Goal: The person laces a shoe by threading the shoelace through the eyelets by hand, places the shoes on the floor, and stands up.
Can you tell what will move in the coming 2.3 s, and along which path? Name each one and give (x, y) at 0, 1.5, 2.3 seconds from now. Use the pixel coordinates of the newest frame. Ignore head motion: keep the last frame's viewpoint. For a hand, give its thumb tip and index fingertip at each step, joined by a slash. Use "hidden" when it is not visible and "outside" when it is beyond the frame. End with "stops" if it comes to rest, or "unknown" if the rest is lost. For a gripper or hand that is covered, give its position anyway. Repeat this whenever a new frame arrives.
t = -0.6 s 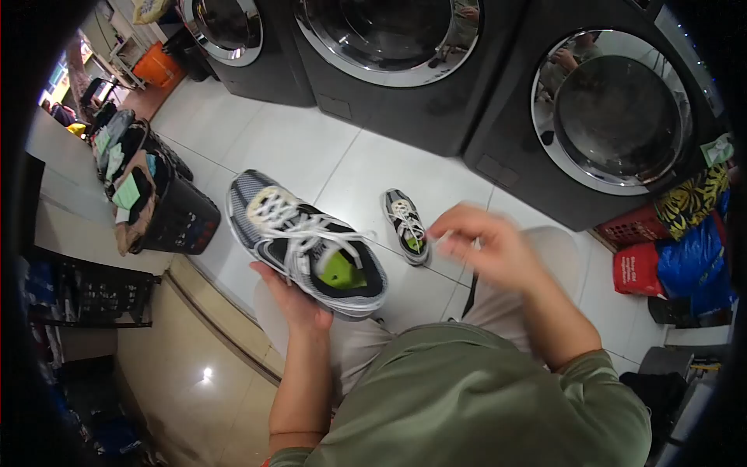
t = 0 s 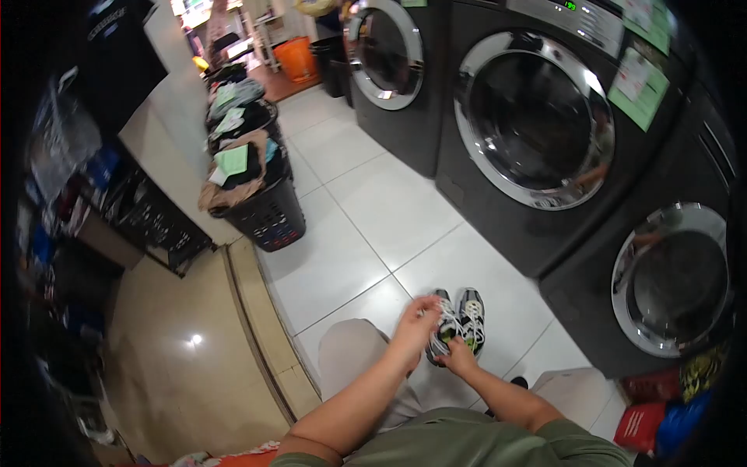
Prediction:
grey and black sneaker with white laces: (441, 328) (440, 328) (538, 304)
grey and black sneaker with white laces: (470, 320) (469, 318) (559, 280)
left hand: (438, 312)/(439, 301) (485, 349)/(484, 341) (482, 286)/(481, 285)
right hand: (434, 359)/(442, 345) (447, 354)/(453, 337) (556, 326)/(547, 321)

